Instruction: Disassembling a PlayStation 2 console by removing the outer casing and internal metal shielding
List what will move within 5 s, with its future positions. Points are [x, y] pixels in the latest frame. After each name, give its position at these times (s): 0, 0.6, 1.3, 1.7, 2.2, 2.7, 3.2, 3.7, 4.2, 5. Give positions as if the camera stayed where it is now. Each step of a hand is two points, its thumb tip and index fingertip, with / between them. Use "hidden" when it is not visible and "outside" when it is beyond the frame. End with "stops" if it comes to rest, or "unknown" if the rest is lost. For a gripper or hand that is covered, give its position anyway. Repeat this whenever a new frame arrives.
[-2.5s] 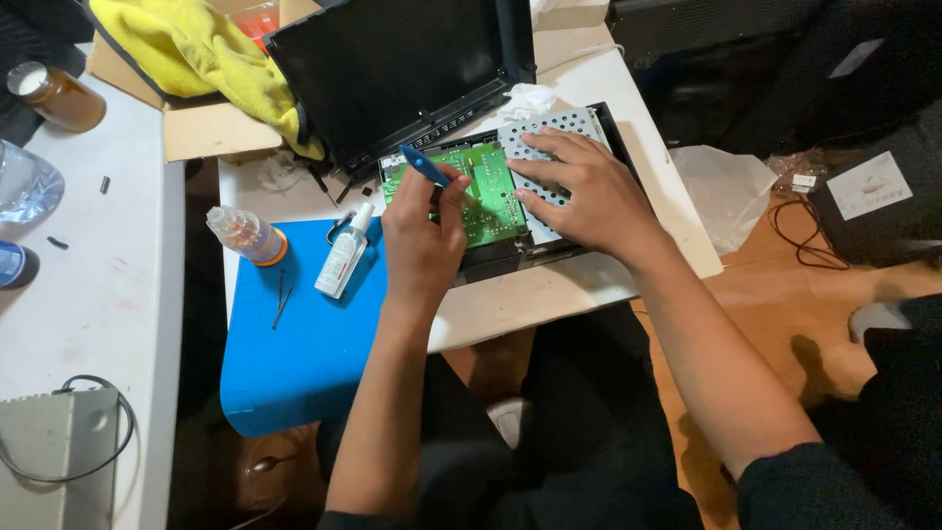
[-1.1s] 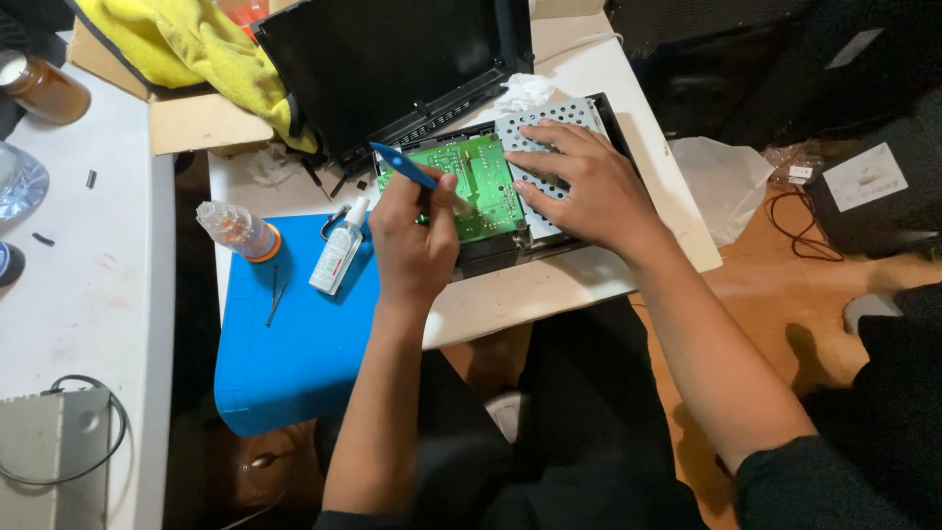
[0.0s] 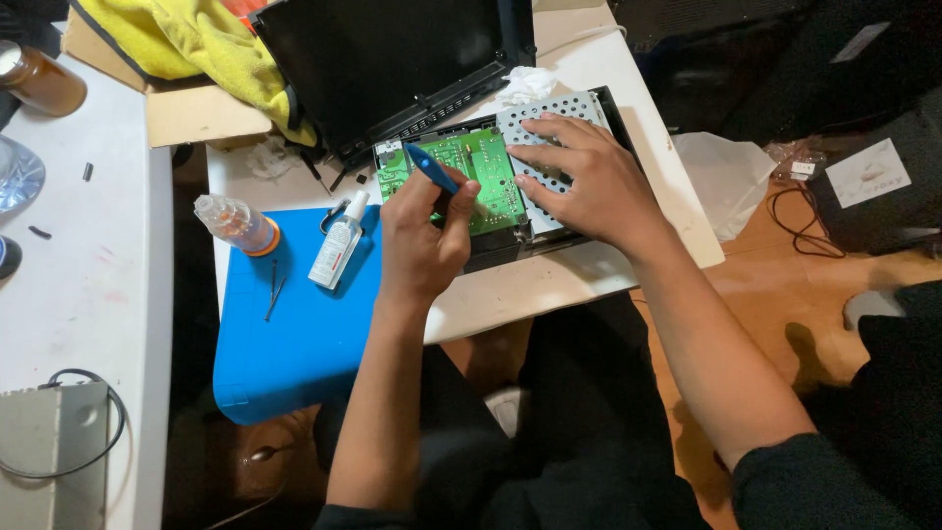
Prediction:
blue-handled brush: [442, 178] [444, 178] [428, 164] [439, 176] [425, 174] [424, 166] [417, 165] [412, 165] [400, 162] [389, 96]
left hand: [474, 178]/[471, 193] [476, 187]/[469, 205] [456, 181]/[456, 192] [466, 189]/[463, 200] [453, 182]/[454, 187] [445, 173]/[444, 169] [440, 167]/[439, 165] [436, 167]/[438, 163] [429, 164]/[432, 168] [433, 115]/[404, 88]
right hand: [519, 180]/[512, 154] [518, 182]/[511, 155] [517, 181]/[512, 153] [523, 178]/[517, 151] [530, 172]/[516, 152] [545, 170]/[515, 151] [546, 170]/[514, 151] [528, 173]/[514, 151] stops

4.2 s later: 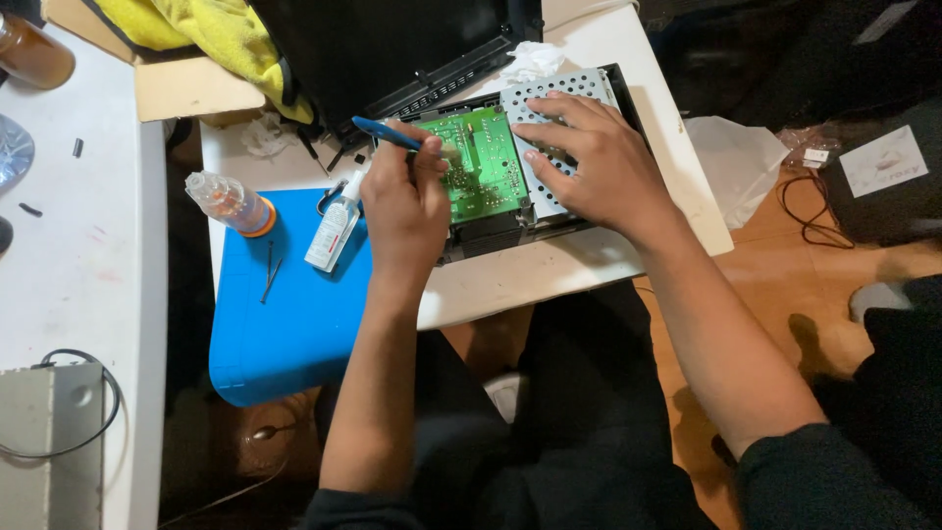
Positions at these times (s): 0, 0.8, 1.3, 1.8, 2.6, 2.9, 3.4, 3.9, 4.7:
blue-handled brush: [402, 140] [391, 69] [401, 85] [412, 96] [364, 90] [376, 88] [374, 85] [373, 81] [379, 75]
left hand: [432, 143]/[435, 147] [437, 91]/[407, 61] [430, 104]/[422, 87] [434, 107]/[434, 97] [386, 94]/[381, 80] [399, 107]/[399, 91] [391, 107]/[396, 91] [388, 110]/[387, 74] [398, 104]/[401, 79]

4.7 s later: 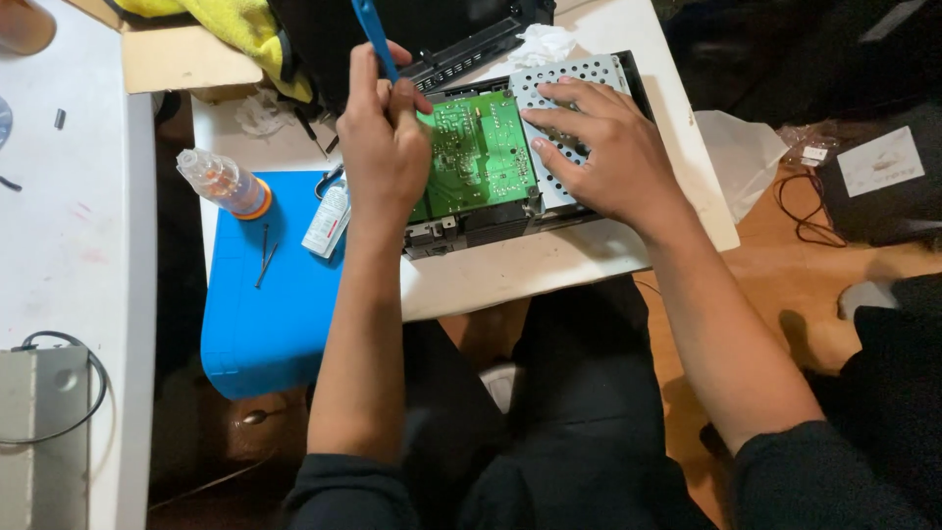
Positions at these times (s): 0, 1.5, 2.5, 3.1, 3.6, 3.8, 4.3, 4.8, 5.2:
blue-handled brush: [381, 50] [395, 111] [414, 146] [381, 280] [391, 288] [395, 293] [380, 280] [388, 284] [388, 276]
left hand: [401, 82]/[405, 55] [425, 132]/[423, 123] [437, 178]/[439, 157] [428, 248]/[416, 218] [422, 233]/[421, 220] [421, 239]/[403, 207] [422, 241]/[407, 200] [423, 243]/[412, 202] [427, 243]/[418, 206]
right hand: [543, 144]/[531, 120] [542, 142]/[530, 116] [543, 144]/[531, 117] [451, 248]/[444, 212] [440, 226]/[436, 215] [444, 230]/[438, 209] [451, 227]/[450, 218] stops

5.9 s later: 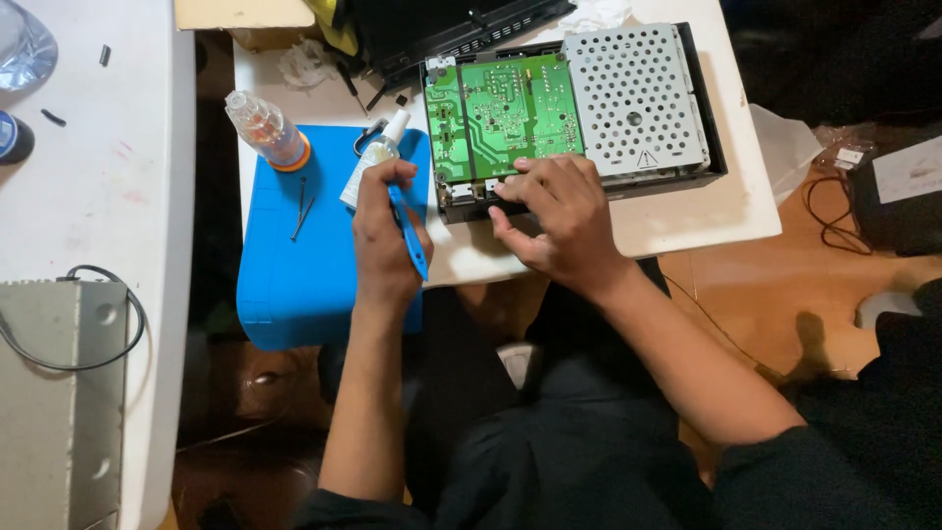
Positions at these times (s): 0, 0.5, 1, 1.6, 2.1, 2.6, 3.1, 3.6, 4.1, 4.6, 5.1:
blue-handled brush: [403, 221] [401, 213] [420, 234] [420, 229] [420, 229] [420, 229] [425, 223] [372, 155] [363, 148] [399, 156] [369, 149]
left hand: [400, 210]/[413, 171] [402, 193]/[409, 162] [405, 191]/[420, 164] [466, 211]/[423, 160] [466, 218]/[433, 188] [399, 222]/[431, 195] [419, 215]/[435, 213] [404, 168]/[381, 136] [397, 164]/[370, 131] [431, 166]/[404, 134] [393, 156]/[369, 124]
right hand: [494, 205]/[499, 191] [517, 212]/[526, 170] [524, 202]/[526, 150] [500, 218]/[524, 154] [512, 228]/[536, 165] [517, 220]/[541, 160] [518, 222]/[529, 173] [514, 220]/[520, 169] [511, 224]/[511, 180] [511, 226]/[508, 183] [472, 234]/[467, 192]

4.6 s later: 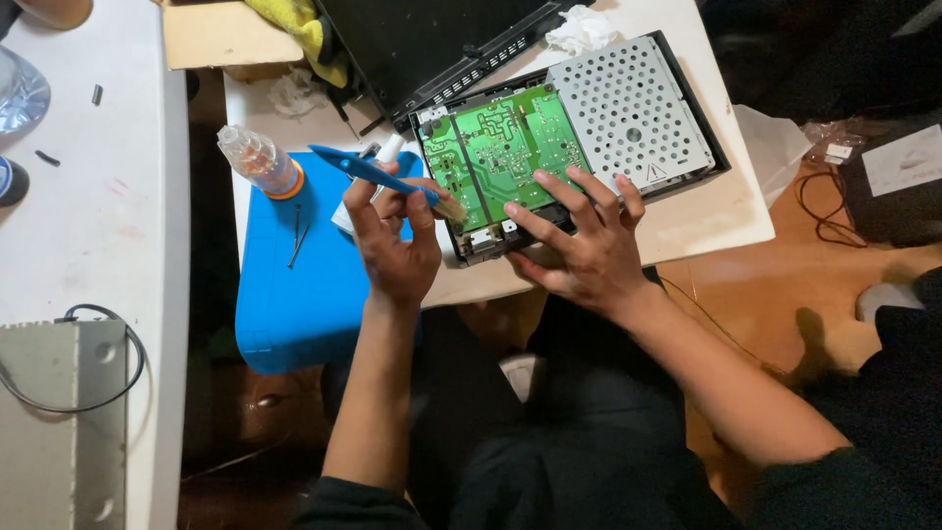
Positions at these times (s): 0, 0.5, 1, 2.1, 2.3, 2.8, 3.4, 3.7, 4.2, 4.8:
blue-handled brush: [390, 183] [359, 177] [358, 165] [419, 201] [453, 202] [450, 179] [460, 166] [454, 167] [406, 168] [372, 255]
left hand: [422, 193]/[393, 163] [383, 186]/[357, 155] [380, 188]/[384, 174] [455, 202]/[444, 194] [482, 213]/[472, 214] [486, 175]/[473, 170] [506, 177]/[486, 172] [483, 170]/[465, 169] [444, 175]/[430, 174] [393, 208]/[407, 195]
right hand: [507, 245]/[501, 205] [468, 256]/[460, 216] [465, 256]/[461, 219] [469, 256]/[499, 213] [471, 257]/[509, 211] [467, 252]/[501, 219] [467, 253]/[503, 214] [465, 251]/[501, 216] [466, 255]/[490, 212] [502, 251]/[513, 226]

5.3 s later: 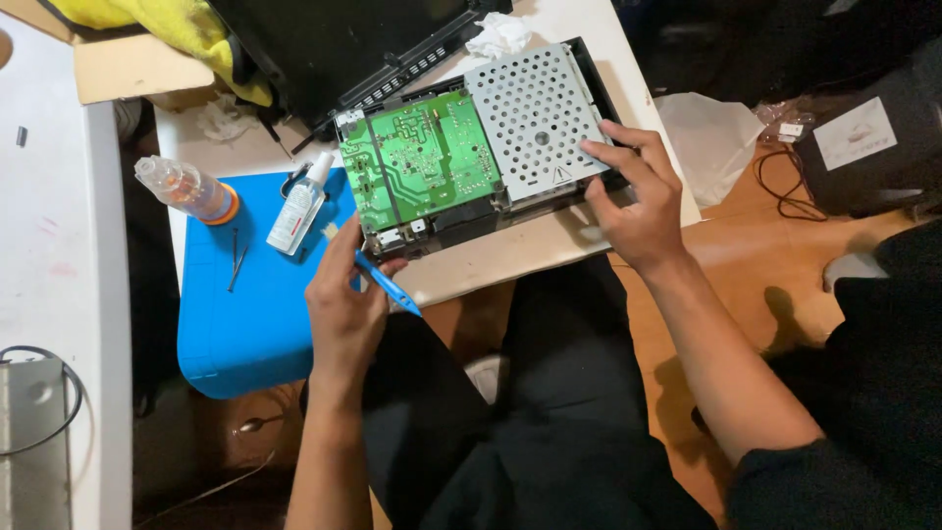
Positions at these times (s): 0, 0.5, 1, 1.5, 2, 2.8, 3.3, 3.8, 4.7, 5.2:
blue-handled brush: [371, 269] [373, 266] [375, 269] [377, 270] [378, 270] [379, 270] [381, 267] [380, 255] [317, 282] [332, 285]
perforated metal shield: [537, 124] [540, 125] [540, 121] [542, 122] [544, 110] [561, 89] [606, 59] [582, 75] [410, 213] [418, 224]
open PlayStation 2 chassis with green circuit board: [481, 152] [484, 150] [484, 148] [486, 149] [487, 149] [485, 148] [490, 147] [492, 139] stops
left hand: [411, 259]/[365, 209] [408, 256]/[363, 208] [402, 262]/[366, 207] [400, 264]/[371, 209] [401, 265]/[372, 209] [406, 264]/[373, 210] [399, 263]/[371, 207] [398, 252]/[371, 201] [337, 246]/[338, 211] [378, 260]/[336, 204]
right hand: [594, 179]/[582, 145] [584, 157]/[569, 149] [612, 166]/[598, 111] [593, 185]/[594, 118] [606, 167]/[597, 129] [645, 93]/[657, 58] [698, 91]/[712, 50] [658, 108]/[688, 72] [505, 256]/[501, 269] [499, 238]/[462, 215]

